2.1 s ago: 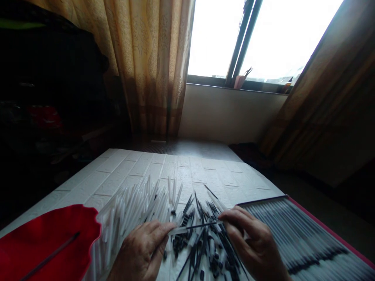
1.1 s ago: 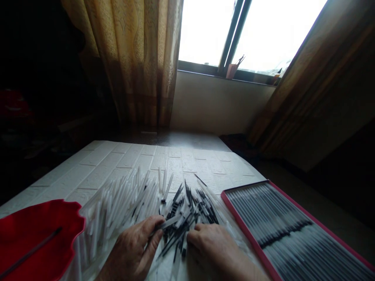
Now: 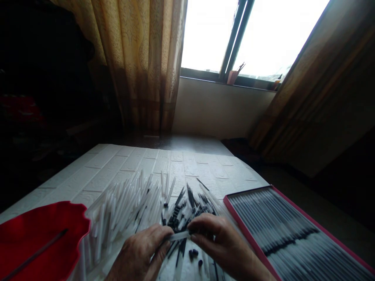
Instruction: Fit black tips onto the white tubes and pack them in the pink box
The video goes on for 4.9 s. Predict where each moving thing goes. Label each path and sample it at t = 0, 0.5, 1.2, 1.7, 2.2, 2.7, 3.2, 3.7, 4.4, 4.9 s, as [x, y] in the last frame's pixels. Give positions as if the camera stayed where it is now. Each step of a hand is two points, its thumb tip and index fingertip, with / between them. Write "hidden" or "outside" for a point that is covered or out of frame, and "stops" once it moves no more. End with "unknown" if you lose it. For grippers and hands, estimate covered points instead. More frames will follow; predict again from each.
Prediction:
left hand: [166, 241]/[175, 237] [168, 242]/[176, 239] [168, 242]/[174, 242] [170, 246]/[176, 245] [167, 240]/[174, 236] [170, 245]/[176, 240] [168, 240]/[173, 236] stops
right hand: [192, 237]/[187, 234] [189, 233]/[185, 235] [189, 230]/[193, 243] [188, 229]/[201, 248] [190, 232]/[185, 231] [188, 227]/[201, 250] [191, 232]/[189, 233] [189, 227]/[197, 245] [190, 232]/[194, 243] [191, 234]/[190, 236]

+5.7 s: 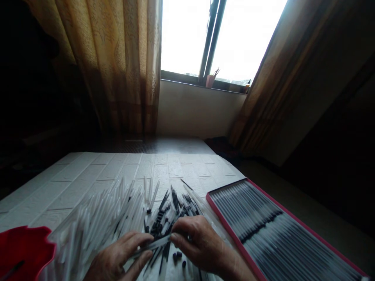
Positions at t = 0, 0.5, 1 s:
translucent white pen tube: [155, 244] [153, 234] [139, 233]
left hand: [152, 252]/[154, 240] [146, 243]/[146, 237] [128, 221]/[139, 223]
right hand: [173, 236]/[176, 246] [180, 225]/[178, 228] [161, 256]/[159, 256]

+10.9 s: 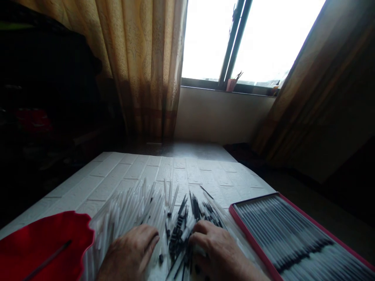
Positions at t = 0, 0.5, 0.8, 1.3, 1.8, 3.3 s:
translucent white pen tube: hidden hidden hidden [163, 223] [166, 235] [171, 246]
thin black pen refill: hidden hidden hidden hidden [211, 211] [194, 234]
left hand: [154, 236]/[158, 242] [153, 247]/[161, 235] [156, 251]/[160, 245] [154, 236]/[157, 237] [159, 238]/[171, 229] [166, 250]/[172, 243]
right hand: [198, 255]/[191, 251] [195, 247]/[192, 252] [194, 246]/[192, 252] [205, 222]/[197, 220] [211, 218]/[206, 210] [209, 232]/[207, 220]

